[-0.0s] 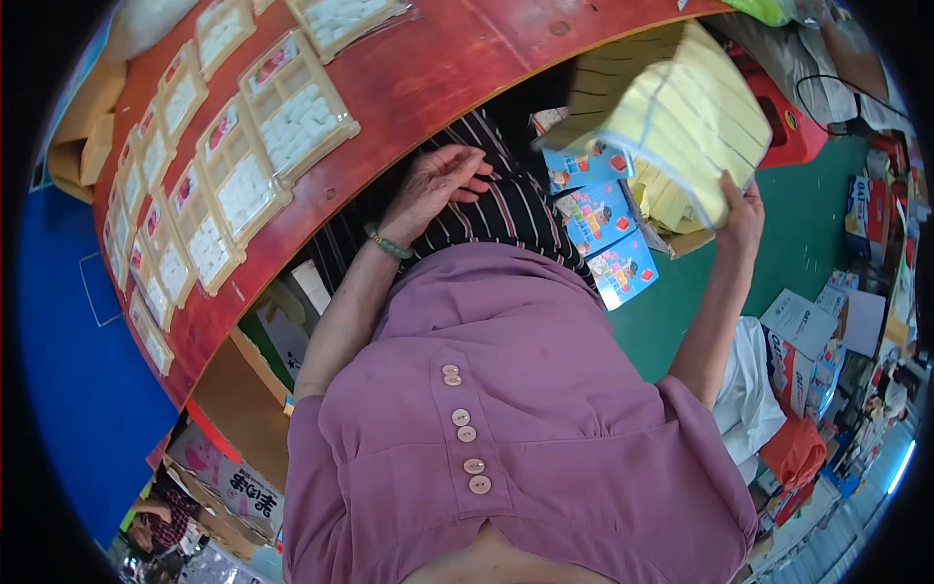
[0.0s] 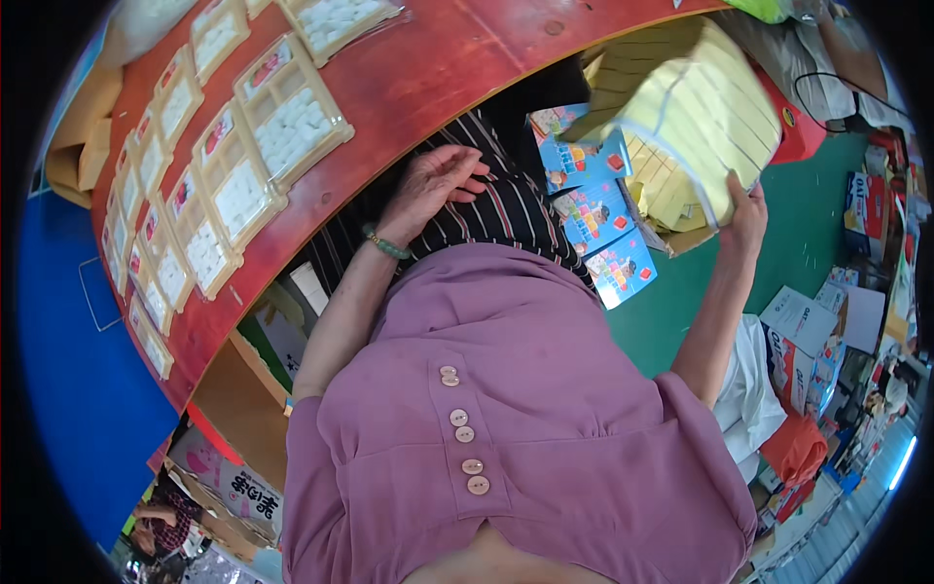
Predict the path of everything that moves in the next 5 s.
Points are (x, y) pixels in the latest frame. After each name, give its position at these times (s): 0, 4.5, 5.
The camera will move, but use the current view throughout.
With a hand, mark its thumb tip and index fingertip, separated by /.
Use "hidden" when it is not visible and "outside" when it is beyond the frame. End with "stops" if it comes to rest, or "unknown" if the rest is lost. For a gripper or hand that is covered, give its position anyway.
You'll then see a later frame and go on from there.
right hand: (731, 173)/(733, 160) outside outside

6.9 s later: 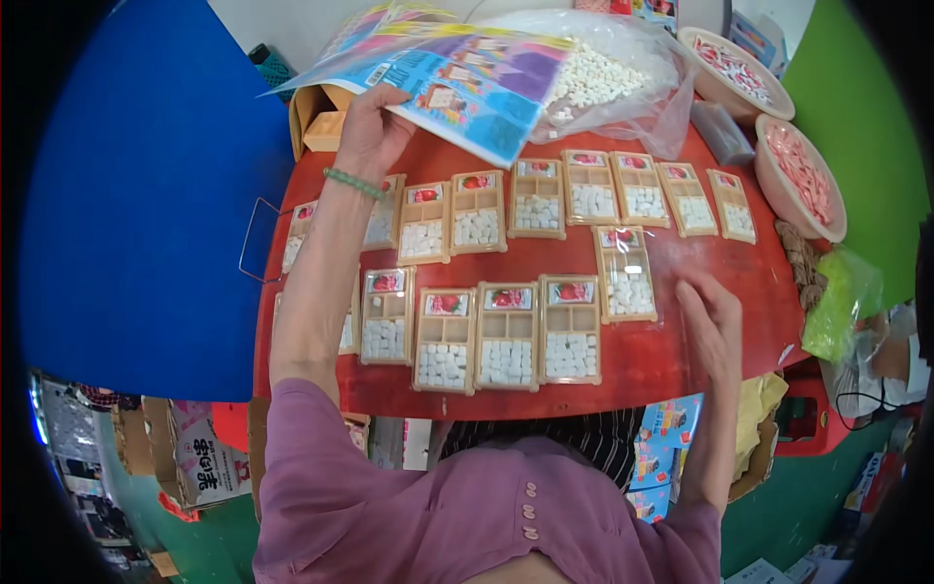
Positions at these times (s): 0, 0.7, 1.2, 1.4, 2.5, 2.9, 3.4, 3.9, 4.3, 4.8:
multicolored sticker sheet: (435, 76) (701, 362) (725, 438) (714, 449) (649, 474) (640, 451) (617, 430) (570, 428) (576, 429) (586, 406)
left hand: (396, 91)/(392, 85) (487, 312)/(536, 240) (589, 501)/(643, 386) (559, 494)/(634, 427) (524, 527)/(568, 504) (534, 501)/(551, 488) (572, 469)/(565, 464) (567, 470)/(567, 461) (564, 457)/(555, 453) (548, 388)/(554, 378)
right hand: (682, 288)/(673, 271) (786, 332)/(767, 303) (770, 439)/(772, 422) (775, 445)/(775, 428) (728, 410)/(721, 394) (702, 435)/(708, 409) (633, 413)/(648, 394) (569, 384)/(571, 365) (586, 388)/(595, 379) (562, 413)/(564, 391)

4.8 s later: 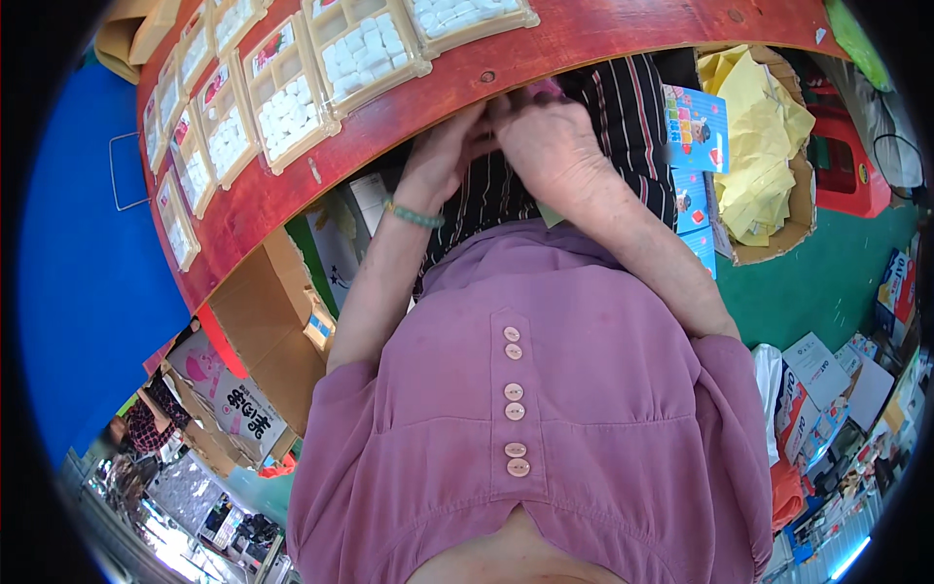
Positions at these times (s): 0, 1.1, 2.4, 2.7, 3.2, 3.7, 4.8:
multicolored sticker sheet: (543, 91) (448, 173) (445, 167) (441, 169) (443, 168) (451, 163) (471, 149)
left hand: (485, 98)/(495, 89) (409, 216)/(412, 194) (388, 160)/(398, 148) (430, 200)/(441, 193) (436, 210)/(446, 204) (453, 213)/(462, 212) (473, 205)/(482, 207)
right hand: (526, 132)/(516, 100) (542, 210)/(499, 186) (476, 171)/(462, 151) (478, 168)/(466, 147) (482, 170)/(467, 148) (483, 188)/(474, 177) (504, 206)/(497, 204)

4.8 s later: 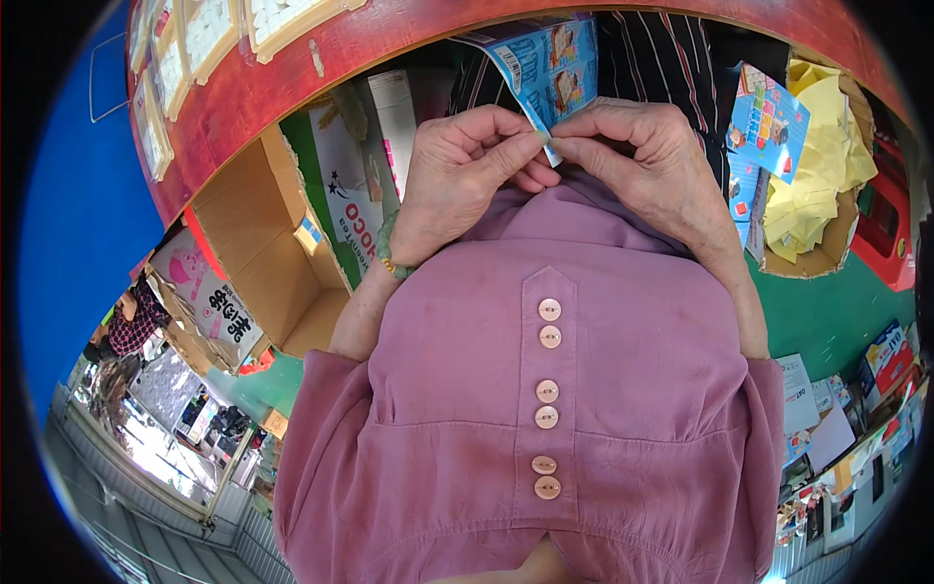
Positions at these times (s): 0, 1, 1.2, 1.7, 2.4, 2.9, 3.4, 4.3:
multicolored sticker sheet: (546, 66) (561, 70) (565, 68) (567, 67) (560, 69) (528, 63) (531, 65) (568, 59)
blue label sticker strip: hidden hidden hidden hidden (596, 110) (711, 96) (832, 155) (744, 106)
left hand: (533, 137)/(542, 141) (552, 142)/(558, 150) (556, 141)/(562, 149) (561, 135)/(563, 141) (530, 127)/(531, 135) (455, 116)/(458, 126) (488, 127)/(483, 132) (744, 132)/(708, 140)
right hand: (572, 148)/(562, 142) (581, 157)/(569, 151) (578, 152)/(571, 147) (592, 146)/(580, 135) (630, 137)/(623, 133) (786, 156)/(770, 136) (870, 223)/(861, 199) (743, 190)/(750, 170)

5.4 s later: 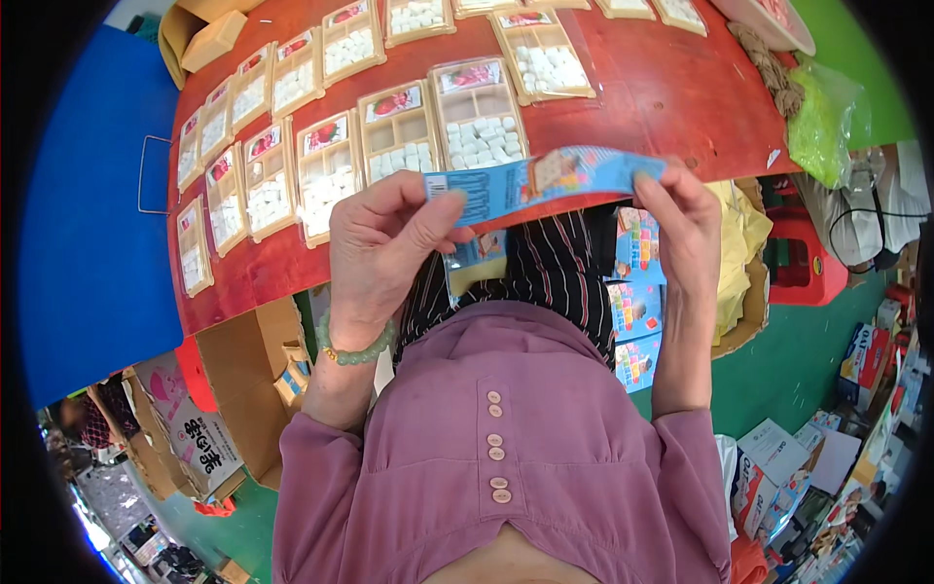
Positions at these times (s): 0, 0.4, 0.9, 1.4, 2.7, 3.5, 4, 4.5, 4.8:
blue label sticker strip: (546, 178) (440, 102) (443, 105) (441, 109) (528, 116) (613, 76) (616, 97) stops
beige tray of white candies: (541, 53) (541, 53) (541, 53) (546, 45) (615, 126) stops
left hand: (457, 202)/(457, 211) (382, 157)/(392, 152) (385, 158)/(398, 157) (388, 162)/(400, 162) (452, 142)/(455, 144) (565, 76)/(535, 90) (575, 96)/(546, 99) (568, 103)/(541, 100) (561, 102)/(544, 100)
right hand: (640, 189)/(634, 179) (527, 55)/(521, 45) (521, 60)/(513, 50) (514, 59)/(505, 48) (632, 106)/(618, 105) (677, 94)/(679, 101) (668, 103)/(672, 111) (664, 107)/(668, 115) (659, 111)/(666, 120)

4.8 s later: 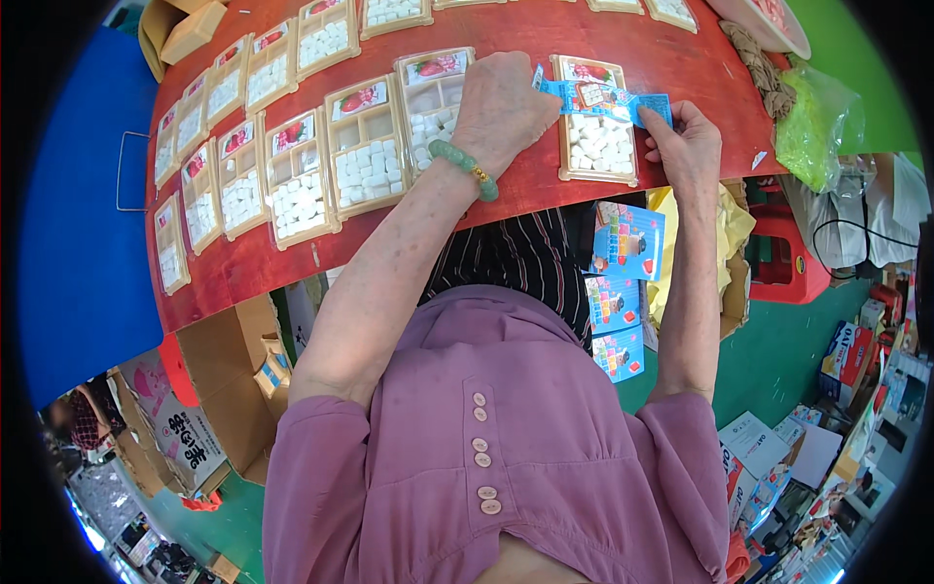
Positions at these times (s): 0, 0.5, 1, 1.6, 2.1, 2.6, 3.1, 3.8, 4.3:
blue label sticker strip: (598, 98) (601, 101) (605, 104) (604, 109) (606, 124) (616, 163) (619, 167) (617, 178) (616, 179)
beige tray of white candies: (594, 123) (594, 123) (594, 123) (594, 123) (597, 143) (602, 182) (605, 187) (601, 198) (599, 200)
left hand: (540, 96)/(522, 93) (577, 99)/(525, 91) (578, 105)/(531, 91) (583, 100)/(544, 88) (581, 112)/(541, 92) (593, 150)/(551, 121) (598, 153)/(560, 121) (597, 164)/(568, 123) (601, 162)/(617, 94)
right hand: (642, 107)/(650, 117) (641, 111)/(651, 120) (652, 121)/(672, 127) (601, 134)/(620, 104) (561, 192)/(629, 130) (628, 206)/(650, 185) (631, 206)/(643, 199) (639, 204)/(625, 200) (642, 204)/(623, 185)

